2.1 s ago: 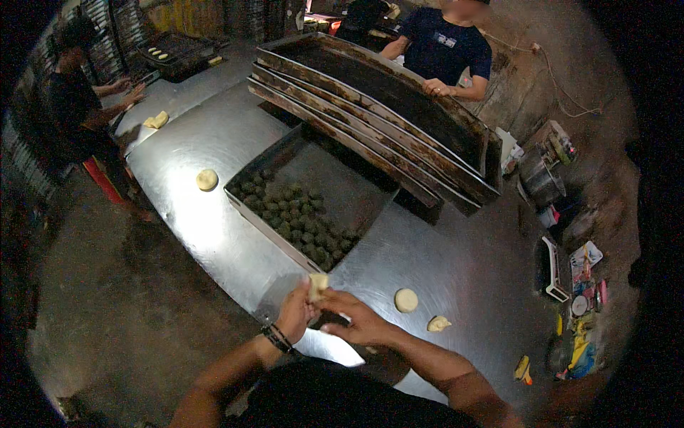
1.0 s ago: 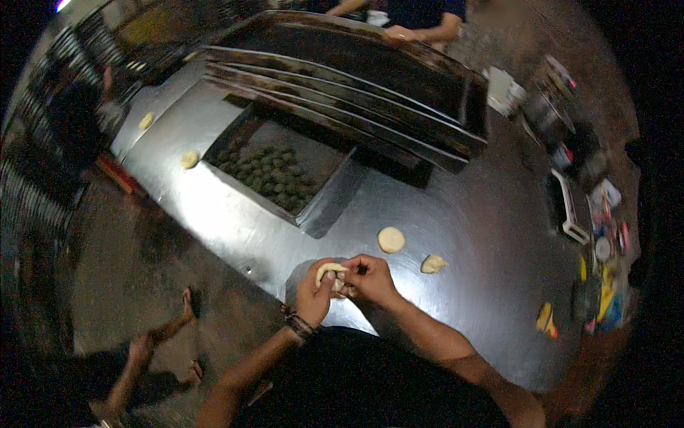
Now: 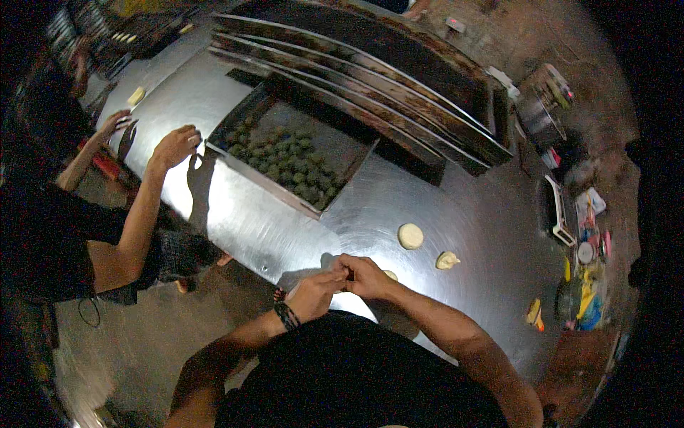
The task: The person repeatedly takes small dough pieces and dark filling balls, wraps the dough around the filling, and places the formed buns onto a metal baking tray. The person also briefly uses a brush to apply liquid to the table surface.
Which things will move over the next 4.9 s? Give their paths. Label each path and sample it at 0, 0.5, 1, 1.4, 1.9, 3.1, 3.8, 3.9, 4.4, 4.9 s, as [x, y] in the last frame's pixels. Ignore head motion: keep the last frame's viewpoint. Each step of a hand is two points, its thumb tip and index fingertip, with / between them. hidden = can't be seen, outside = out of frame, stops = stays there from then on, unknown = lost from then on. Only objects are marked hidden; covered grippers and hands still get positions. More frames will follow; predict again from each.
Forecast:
pale round dough bun: [360, 281] [370, 280] [386, 286] [386, 286] [386, 286] [375, 181] [351, 43] stops
pale round dough bun: [410, 236] [410, 236] [410, 236] [410, 236] [410, 236] [410, 236] [410, 236] [410, 236] [379, 82] [413, 90]
left hand: [331, 285]/[343, 275] [375, 285]/[375, 275] [346, 285]/[340, 271] [373, 289]/[363, 269] [377, 289]/[371, 265] [368, 164]/[365, 142] [303, 220]/[306, 211] [299, 237]/[299, 228] [269, 244]/[265, 234] [274, 243]/[270, 237]
right hand: [342, 285]/[343, 277] [385, 286]/[382, 278] [452, 269]/[458, 247] [445, 278]/[446, 265] [437, 275]/[453, 263] [390, 174]/[382, 141] [441, 152]/[439, 148] [414, 206]/[417, 205] [384, 93]/[391, 71] [441, 45]/[428, 46]

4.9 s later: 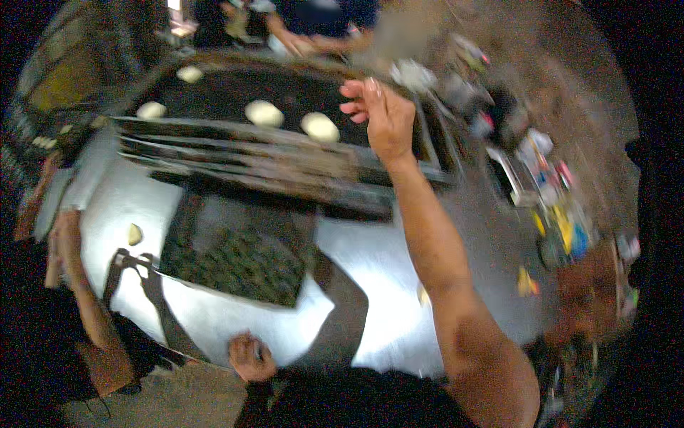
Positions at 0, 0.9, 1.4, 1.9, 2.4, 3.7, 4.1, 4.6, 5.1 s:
pale round dough bun: [350, 164] [389, 146] stops
small lumpy dough piece: [423, 294] [353, 335] [286, 356] [303, 328] hidden [360, 330] [366, 296] [374, 228] [388, 103]
left hand: [263, 346]/[257, 343] [334, 326]/[341, 330] [279, 355]/[284, 346] [294, 314]/[301, 308] [357, 325]/[356, 315] [357, 333]/[348, 320] [261, 352]/[259, 348] [282, 337]/[280, 331] [284, 342]/[282, 338]
right hand: [373, 97]/[355, 98] [361, 345]/[353, 332] [282, 272]/[278, 264] [309, 332]/[308, 319] [369, 339]/[366, 326] [371, 322]/[364, 312] [329, 329]/[330, 303] [391, 232]/[384, 217] [423, 102]/[413, 98]

